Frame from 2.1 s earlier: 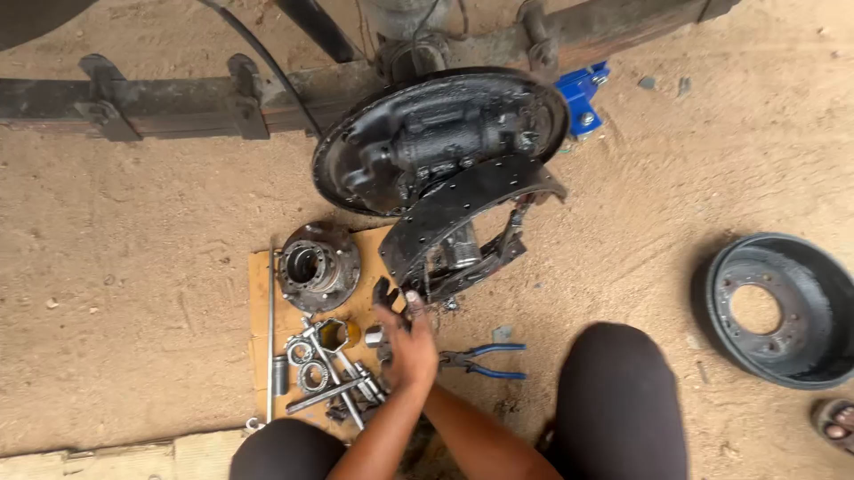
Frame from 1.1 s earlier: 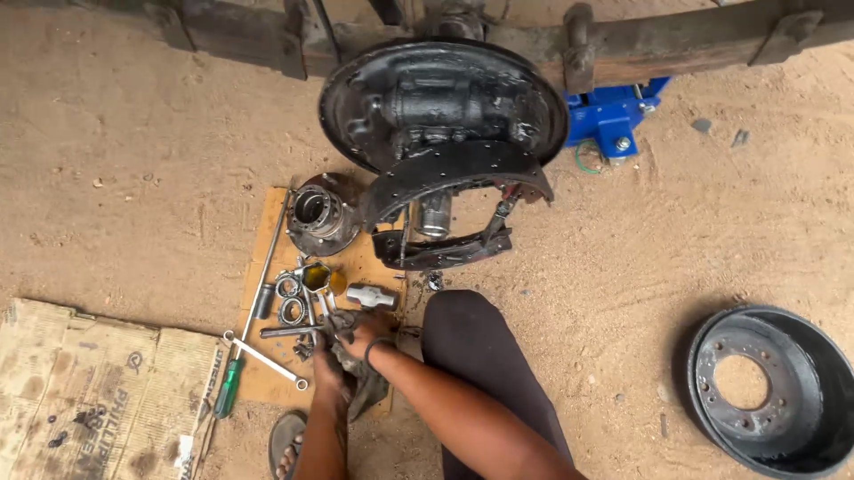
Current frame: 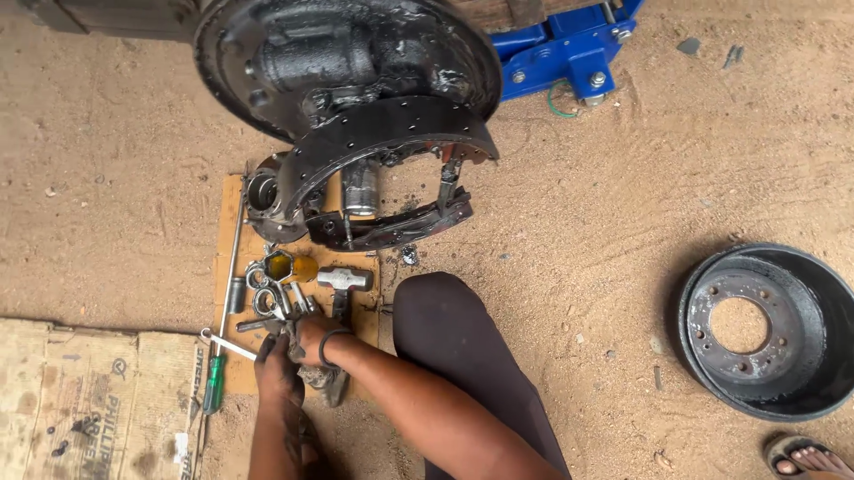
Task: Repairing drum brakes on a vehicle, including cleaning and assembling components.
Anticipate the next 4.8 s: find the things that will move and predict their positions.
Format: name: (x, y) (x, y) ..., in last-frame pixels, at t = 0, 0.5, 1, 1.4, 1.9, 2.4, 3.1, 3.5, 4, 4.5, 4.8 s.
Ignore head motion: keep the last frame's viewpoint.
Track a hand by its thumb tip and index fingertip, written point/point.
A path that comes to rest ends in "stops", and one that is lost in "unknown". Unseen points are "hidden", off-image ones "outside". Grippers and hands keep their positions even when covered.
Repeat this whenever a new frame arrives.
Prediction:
dirty grey rag: (315, 363) (306, 372) (331, 334) (370, 371) (300, 396) (314, 373) (323, 363) (349, 299) (351, 310) (309, 357) (309, 357)
blue-handled pliers: (429, 322) (429, 322) (429, 322) (429, 322) (429, 322) (429, 322) (428, 329) (384, 353) (359, 356) (447, 328) (524, 265)
left hand: (283, 335)/(283, 328) (273, 344)/(288, 334) (316, 333)/(314, 331) (393, 362)/(397, 368) (253, 376)/(276, 358) (286, 353)/(295, 350) (323, 332)/(320, 326) (319, 282)/(338, 290) (341, 265)/(351, 268) (397, 275)/(387, 236) (436, 239)/(435, 215)
right hand: (297, 359)/(306, 346) (313, 361)/(314, 351) (339, 248)/(340, 251) (337, 309)/(334, 313) (326, 355)/(309, 335) (446, 354)/(443, 338) (443, 354)/(438, 335) (428, 372)/(426, 367) (403, 424)/(390, 407) (434, 447)/(417, 412) (477, 347)/(477, 300)

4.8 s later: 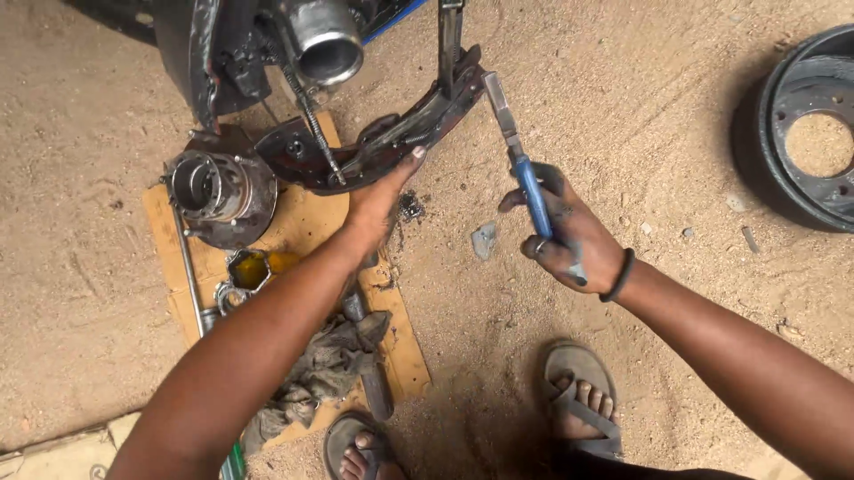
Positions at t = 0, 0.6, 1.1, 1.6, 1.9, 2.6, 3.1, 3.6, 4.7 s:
blue-handled pliers: (520, 160) (521, 199) (506, 197) (506, 191) (506, 175) (469, 264) (509, 237) (509, 227) (524, 175)
brake shoe pair with springs and adjuster: (347, 100) (337, 121) (338, 117) (329, 129) (309, 150) (348, 208) (352, 212) (347, 217) (349, 221)
left hand: (420, 163)/(405, 142) (360, 216)/(349, 193) (385, 189)/(369, 172) (380, 197)/(364, 178) (381, 190)/(359, 175) (356, 196)/(334, 208) (359, 194)/(334, 225) (346, 204)/(341, 210) (343, 193)/(336, 221)
right hand: (523, 253)/(499, 205) (553, 270)/(548, 249) (532, 276)/(536, 241) (531, 268)/(538, 226) (555, 229)/(542, 168) (493, 339)/(515, 320) (571, 302)/(581, 258) (570, 292)/(577, 254) (599, 186)/(536, 154)

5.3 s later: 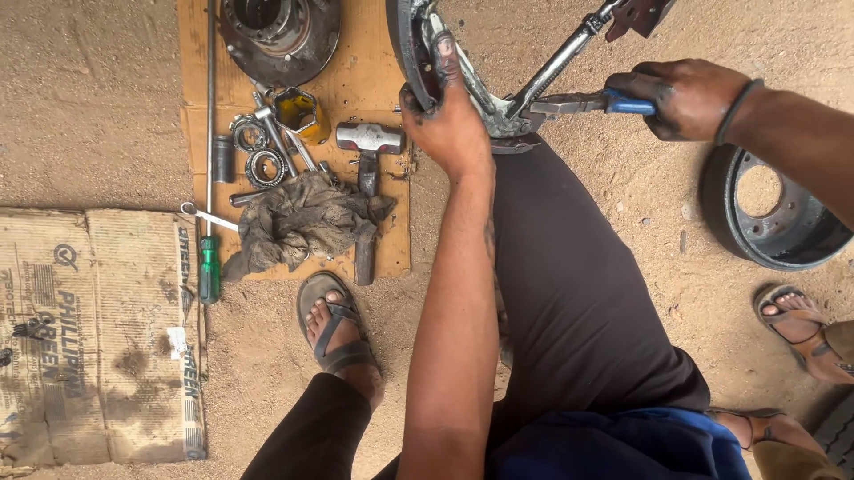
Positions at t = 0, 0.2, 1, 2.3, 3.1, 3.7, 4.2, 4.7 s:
blue-handled pliers: (600, 101) (601, 143) hidden hidden hidden hidden hidden hidden
brake shoe pair with springs and adjuster: (514, 67) (527, 52) outside outside outside outside outside outside
left hand: (447, 62)/(431, 73) (438, 56)/(424, 60) (426, 65)/(420, 60) (448, 49)/(439, 53) (447, 51)/(442, 49) (445, 51)/(437, 58) (442, 53)/(436, 61) (440, 57)/(433, 58)
right hand: (650, 119)/(605, 82) (646, 179)/(622, 145) (727, 72)/(734, 28) outside outside outside outside outside

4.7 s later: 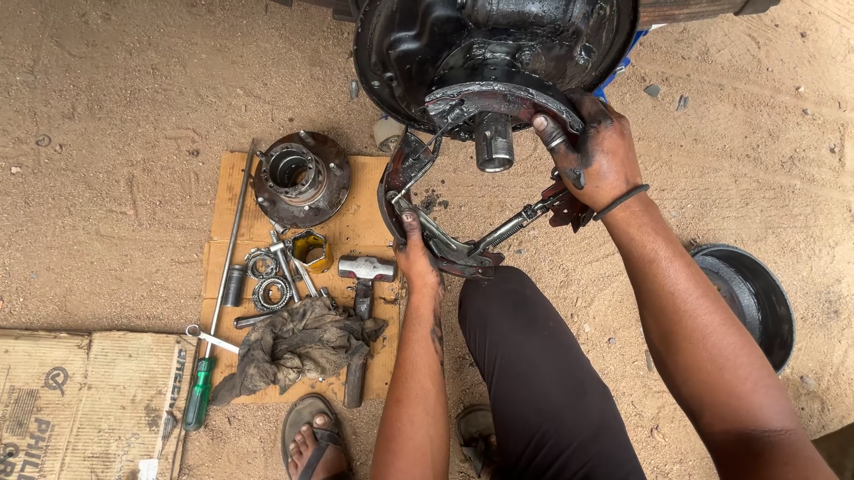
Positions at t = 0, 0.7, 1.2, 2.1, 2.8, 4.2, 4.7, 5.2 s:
right hand: (536, 122)/(557, 105) (534, 124)/(554, 109) (535, 126)/(554, 112) (540, 127)/(561, 113) (534, 128)/(557, 115) (539, 128)/(560, 122) stops

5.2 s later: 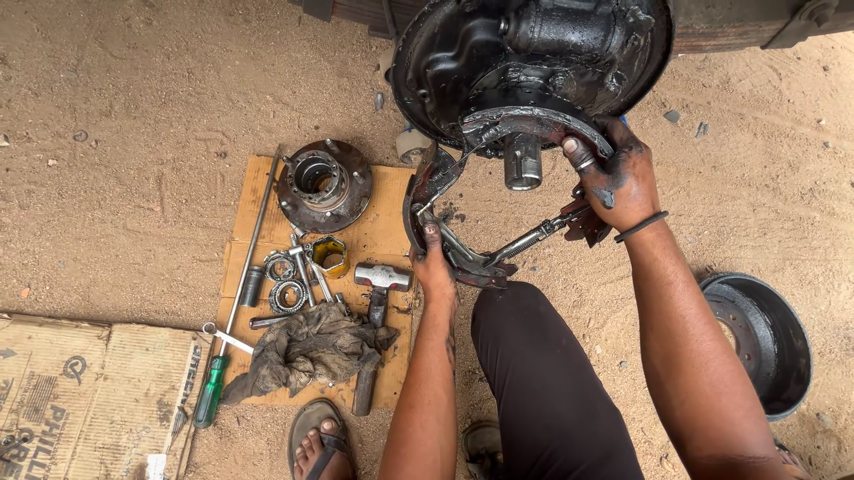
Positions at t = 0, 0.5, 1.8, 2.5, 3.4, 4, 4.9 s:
brake shoe pair with springs and adjuster: (507, 195) (507, 196) (509, 196) (439, 232) (431, 222) (432, 232) (440, 231)
left hand: (431, 230)/(424, 229) (431, 229)/(428, 225) (434, 229)/(424, 226) (386, 216)/(424, 222) (365, 207)/(347, 180) (372, 205)/(357, 176) (354, 194)/(355, 191)
right hand: (562, 145)/(584, 139) (562, 146)/(584, 140) (569, 145)/(586, 139) (469, 294)/(493, 248) (387, 292)/(377, 251) (501, 201)/(504, 189) (505, 182)/(508, 202)

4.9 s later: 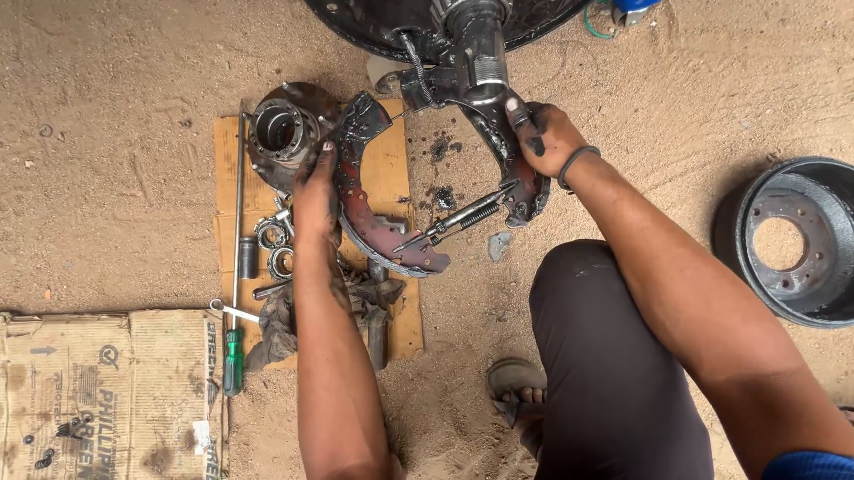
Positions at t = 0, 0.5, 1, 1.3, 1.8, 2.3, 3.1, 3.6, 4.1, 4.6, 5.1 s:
dirty grey rag: (283, 324) (283, 324) (283, 324) (283, 324) (283, 324) (283, 324) (283, 324) (283, 324) (283, 324) (293, 340) (303, 367)
brake shoe pair with springs and adjuster: (438, 173) (439, 176) (437, 169) (433, 166) (434, 170) (431, 169) (431, 169) (427, 166) (415, 182) stops
left hand: (330, 148)/(335, 141) (340, 134)/(348, 137) (335, 130)/(338, 129) (330, 129)/(342, 135) (331, 146)/(341, 148) (328, 146)/(333, 144) (328, 145)/(330, 146) (318, 145)/(314, 140) (328, 286)/(310, 270) (313, 344)/(287, 336) (267, 335)/(280, 327)
right hand: (508, 102)/(517, 124) (503, 107)/(516, 133) (504, 106)/(515, 125) (503, 106)/(512, 126) (504, 103)/(509, 125) (502, 101)/(506, 126) (501, 107)/(502, 128) (507, 117)/(511, 118) (489, 177)/(505, 137) (413, 389)/(387, 355) (344, 371)/(342, 334)

